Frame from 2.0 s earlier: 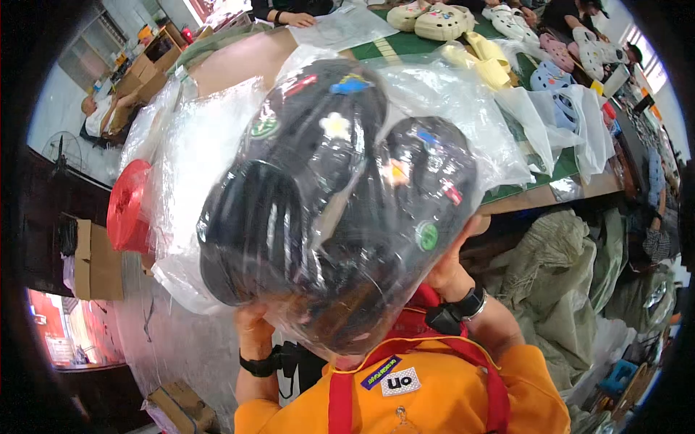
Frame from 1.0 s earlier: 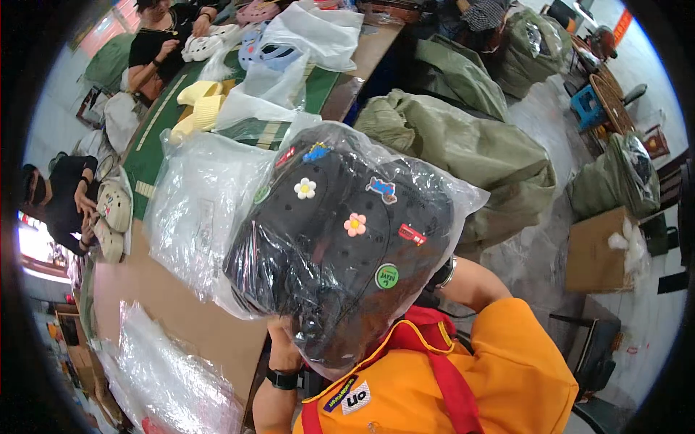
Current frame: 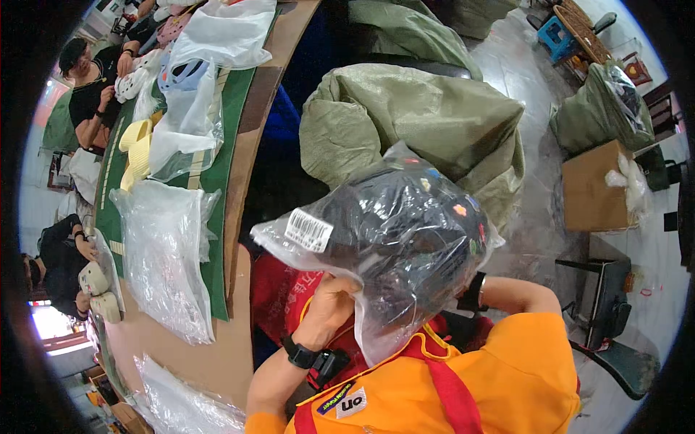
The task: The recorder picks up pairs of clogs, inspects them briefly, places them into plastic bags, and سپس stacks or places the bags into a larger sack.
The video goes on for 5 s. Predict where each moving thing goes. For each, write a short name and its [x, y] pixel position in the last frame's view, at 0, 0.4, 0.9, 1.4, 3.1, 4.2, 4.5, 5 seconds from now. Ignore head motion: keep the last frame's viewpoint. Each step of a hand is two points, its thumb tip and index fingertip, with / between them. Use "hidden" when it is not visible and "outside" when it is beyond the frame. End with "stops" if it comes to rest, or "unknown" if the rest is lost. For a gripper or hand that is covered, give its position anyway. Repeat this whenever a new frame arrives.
bagged pair of black clogs: [396, 239] [360, 204] [377, 203] hidden hidden hidden hidden hidden
large green woven sack: [418, 136] [419, 166] [393, 170] stops
clear plastic bag: [165, 255] [165, 255] [165, 255] [165, 255] [162, 308] [172, 327] [170, 334] [173, 328]
left hand: [353, 285]/[354, 257] [339, 244]/[314, 210] [339, 251]/[342, 228] [238, 317]/[232, 295] [160, 360]/[158, 360] [195, 383]/[179, 373] [181, 399]/[165, 389] [204, 356]/[193, 353]
right hand: [413, 289]/[397, 266] [429, 305]/[399, 290] [417, 269]/[395, 248] [344, 227]/[321, 209] [165, 285]/[158, 283] [169, 300]/[164, 303] [168, 292]/[162, 295] [185, 303]/[176, 310]

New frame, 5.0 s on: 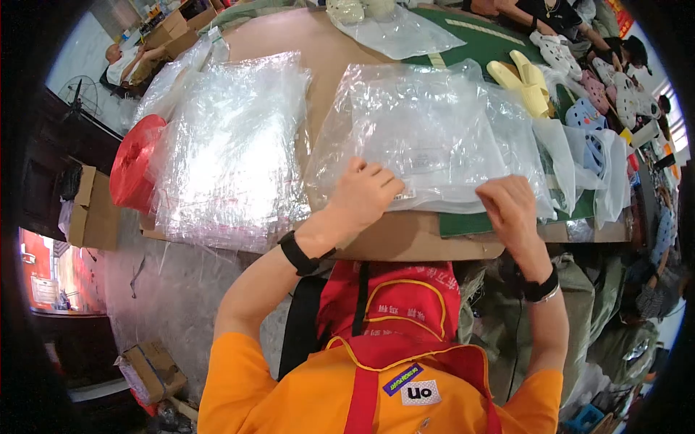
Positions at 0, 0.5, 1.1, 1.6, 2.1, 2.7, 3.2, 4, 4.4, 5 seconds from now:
clear plastic bag: [402, 141] [402, 174] [415, 175] [416, 167] [407, 158] [388, 160] [395, 160] [402, 154] stops
white clog with rainbow charm: hidden [535, 31] [535, 31] [535, 31] [535, 31] [482, 28] [491, 21] [494, 19] [475, 20] outside
white clog with blue charm: hidden [462, 20] [462, 20] [462, 20] [462, 20] [462, 20] [462, 20] [465, 18] [457, 14] outside
left hand: [390, 192]/[399, 180] [420, 239]/[408, 232] [402, 207]/[389, 200] [381, 182]/[399, 173] [359, 209]/[372, 194] [355, 229]/[369, 209] [350, 228]/[364, 207] [356, 227]/[371, 200] [363, 220]/[374, 200] [364, 214]/[378, 194]
right hand: [485, 198]/[484, 190] [505, 189]/[511, 163] [467, 225]/[474, 197] [483, 179]/[475, 164] [506, 93]/[504, 79] [511, 70]/[514, 68] [503, 49]/[509, 57] [504, 48]/[508, 49] [484, 54]/[488, 56] outside

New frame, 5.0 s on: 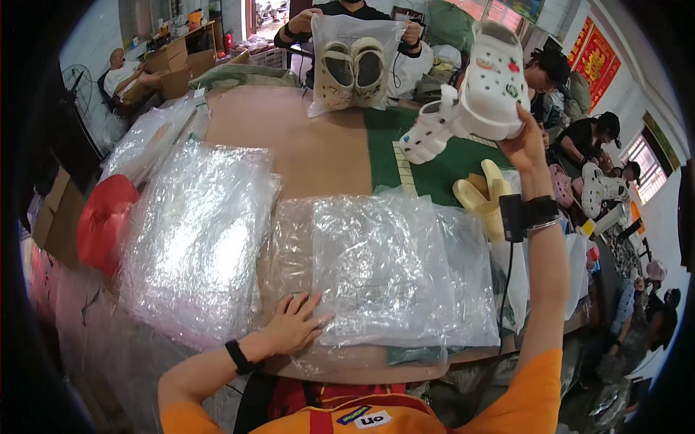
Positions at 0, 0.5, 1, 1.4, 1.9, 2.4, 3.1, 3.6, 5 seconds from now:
clear plastic bag: [358, 284] [338, 326] stops
white clog with rainbow charm: [494, 81] [469, 66] [388, 225] [382, 259] [407, 249] [373, 262] [342, 285] [343, 294] [264, 278]
white clog with blue charm: [431, 128] [285, 175] [267, 234] [274, 229] [276, 234] [312, 330] [317, 353] [316, 344] [296, 320]
left hand: [318, 333]/[332, 316] [290, 274]/[302, 243] [221, 246]/[240, 245] [233, 230]/[225, 231] [214, 233]/[201, 222] [248, 315]/[242, 296] [261, 309]/[274, 282] [278, 308]/[298, 271] [227, 331]/[228, 311]
right hand: [519, 107]/[506, 100] [543, 126]/[504, 99] [455, 282]/[435, 243] [452, 280]/[425, 268] [474, 273]/[448, 262] [448, 288]/[425, 260] [387, 282]/[384, 266] [410, 348]/[414, 317] [405, 356]/[406, 326]

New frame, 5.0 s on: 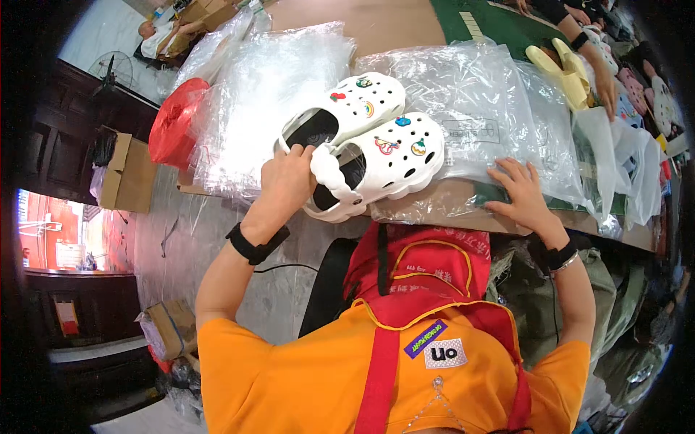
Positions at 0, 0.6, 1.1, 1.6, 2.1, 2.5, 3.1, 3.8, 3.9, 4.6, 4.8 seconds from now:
clear plastic bag: [451, 136] [451, 136] [451, 136] [439, 140] [439, 138] [433, 141] [440, 146] [432, 121] [427, 112] [416, 121] [412, 122]
white clog with rainbow charm: [345, 112] [348, 110] [347, 97] [282, 90] [265, 128] [267, 129] [255, 106] [388, 162] [364, 162] [360, 159] [365, 153]
white clog with blue charm: [380, 165] [377, 165] [378, 149] [338, 117] [324, 135] [325, 135] [306, 121] [419, 217] [411, 204] [420, 186] [424, 180]
left hand: [307, 173]/[308, 152] [327, 151]/[329, 133] [331, 139]/[329, 131] [291, 122]/[288, 112] [293, 143]/[275, 138] [300, 143]/[279, 141] [251, 158]/[249, 151] [361, 218]/[371, 189] [367, 205]/[378, 190] [384, 185]/[387, 178] [385, 179]/[384, 175]
right hand: [491, 207]/[493, 171] [483, 208]/[477, 177] [455, 211]/[441, 175] [508, 218]/[497, 180] [522, 185]/[516, 153] [516, 181]/[511, 153] [514, 180]/[507, 136] [509, 186]/[492, 136] [510, 196]/[487, 145] [448, 211]/[416, 160] [437, 232]/[395, 202]

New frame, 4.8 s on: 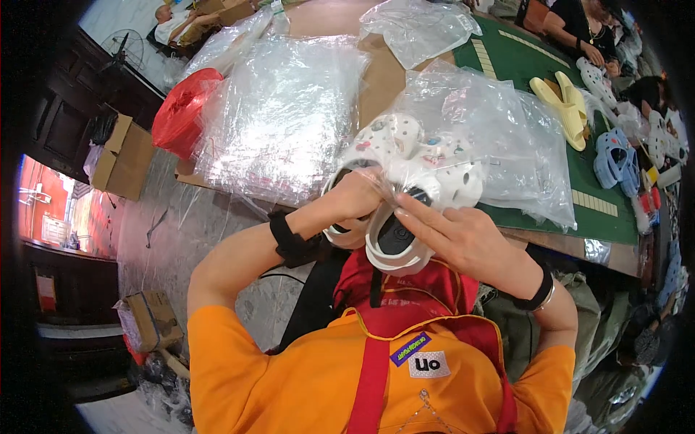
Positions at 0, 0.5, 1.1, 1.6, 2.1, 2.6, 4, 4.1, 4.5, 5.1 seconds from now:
clear plastic bag: [429, 136] [431, 132] [420, 139] [417, 140] [410, 143] [435, 156] [432, 139] [424, 149] [411, 168] [412, 170]
white clog with rainbow charm: [371, 163] [381, 160] [379, 168] [383, 168] [379, 172] [405, 111] [408, 120] [404, 123] [393, 129] [393, 126]
white clog with blue charm: [424, 195] [439, 186] [436, 188] [437, 188] [444, 185] [487, 111] [466, 141] [455, 145] [446, 154] [452, 153]
left hand: [388, 190]/[387, 186] [397, 189]/[392, 180] [348, 162]/[352, 149] [350, 155]/[350, 158] [337, 131]/[340, 136] [348, 85]/[349, 97] [317, 81]/[321, 87] [314, 101]/[317, 107] [332, 210]/[333, 208] [420, 225]/[432, 194]
right hand: [437, 242]/[403, 209] [454, 250]/[434, 225] [433, 263]/[464, 224] [436, 256]/[456, 224] [458, 237]/[469, 207] [526, 113]/[519, 119] [536, 194]/[533, 194] [514, 217]/[511, 217] [456, 245]/[457, 223] [449, 257]/[445, 249]

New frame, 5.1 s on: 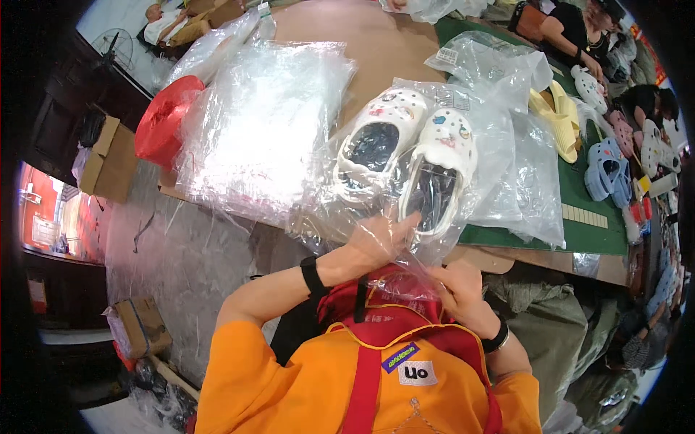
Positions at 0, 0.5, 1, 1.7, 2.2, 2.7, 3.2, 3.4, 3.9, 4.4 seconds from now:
clear plastic bag: [396, 190] [399, 188] [397, 189] [391, 190] [391, 191] [387, 195] [399, 181] [395, 180] [401, 178] [401, 176]
white clog with rainbow charm: [378, 141] [379, 138] [380, 132] [381, 139] [377, 147] [375, 148] [378, 149] [378, 152] stops
left hand: [404, 244]/[417, 212] [368, 218]/[385, 199] [366, 177]/[369, 151] [371, 183]/[378, 171] [340, 191]/[339, 165] [315, 243]/[303, 223] [350, 236]/[353, 199] [363, 281]/[377, 239] [381, 233]/[378, 229] [397, 253]/[402, 240]
right hand: [433, 280]/[428, 273] [440, 278]/[438, 269] [439, 275]/[440, 267] [459, 259]/[455, 250] [437, 278]/[440, 269] [445, 303]/[445, 271] [422, 260]/[422, 255] [431, 247]/[431, 248] [426, 243]/[430, 231] [420, 247]/[408, 233]

